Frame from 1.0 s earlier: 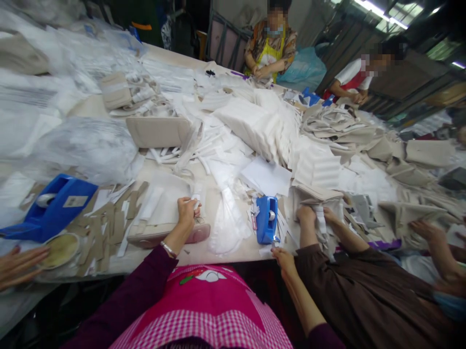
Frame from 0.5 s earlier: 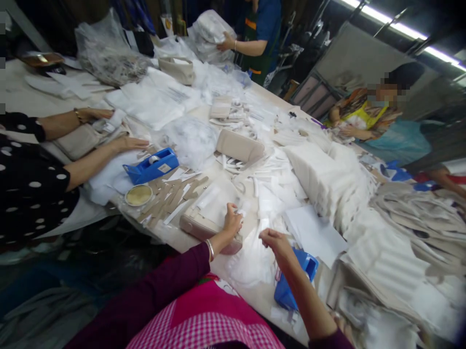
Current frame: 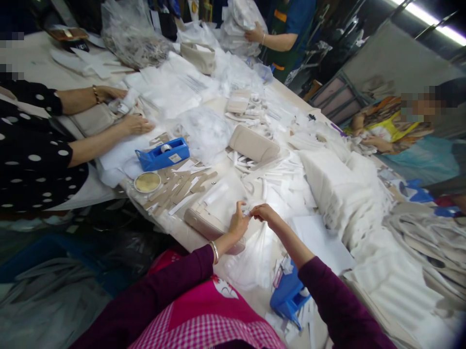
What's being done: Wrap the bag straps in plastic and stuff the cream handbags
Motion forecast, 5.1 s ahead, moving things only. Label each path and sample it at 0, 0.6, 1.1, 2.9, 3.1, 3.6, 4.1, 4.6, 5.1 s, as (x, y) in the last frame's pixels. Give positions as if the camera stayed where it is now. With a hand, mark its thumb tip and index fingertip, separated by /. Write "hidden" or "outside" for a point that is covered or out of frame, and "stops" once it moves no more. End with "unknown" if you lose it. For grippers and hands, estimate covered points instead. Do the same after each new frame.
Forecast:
cream handbag with plastic-wrapped strap: (216, 211) (217, 212) (219, 212) hidden (226, 202) (210, 188) (202, 192) (210, 204) (211, 205)
left hand: (250, 216)/(246, 207) (251, 217)/(245, 211) (250, 217)/(246, 213) (226, 171)/(232, 172) (227, 163)/(233, 163) (219, 149)/(225, 154) (200, 161)/(206, 168) (207, 164)/(213, 165) (206, 167)/(213, 169)

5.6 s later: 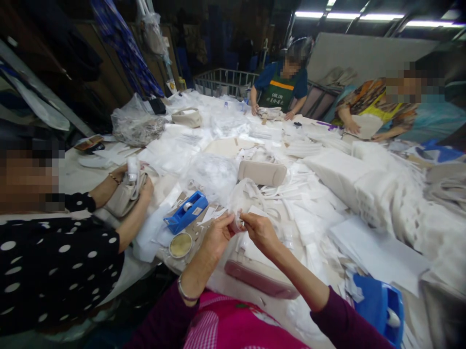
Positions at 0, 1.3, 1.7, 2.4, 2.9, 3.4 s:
cream handbag with plastic-wrapped strap: (262, 262) (257, 253) (264, 253) (264, 250) stops
left hand: (236, 215)/(240, 216) (253, 216)/(259, 210) (263, 221)/(267, 215) (268, 225)/(273, 224) (264, 227)/(267, 225) (266, 228)/(271, 232)
right hand: (247, 222)/(238, 224) (257, 232)/(258, 237) (260, 236)/(259, 232) (263, 242)/(261, 244) (259, 242)/(258, 243) (261, 247)/(261, 251)

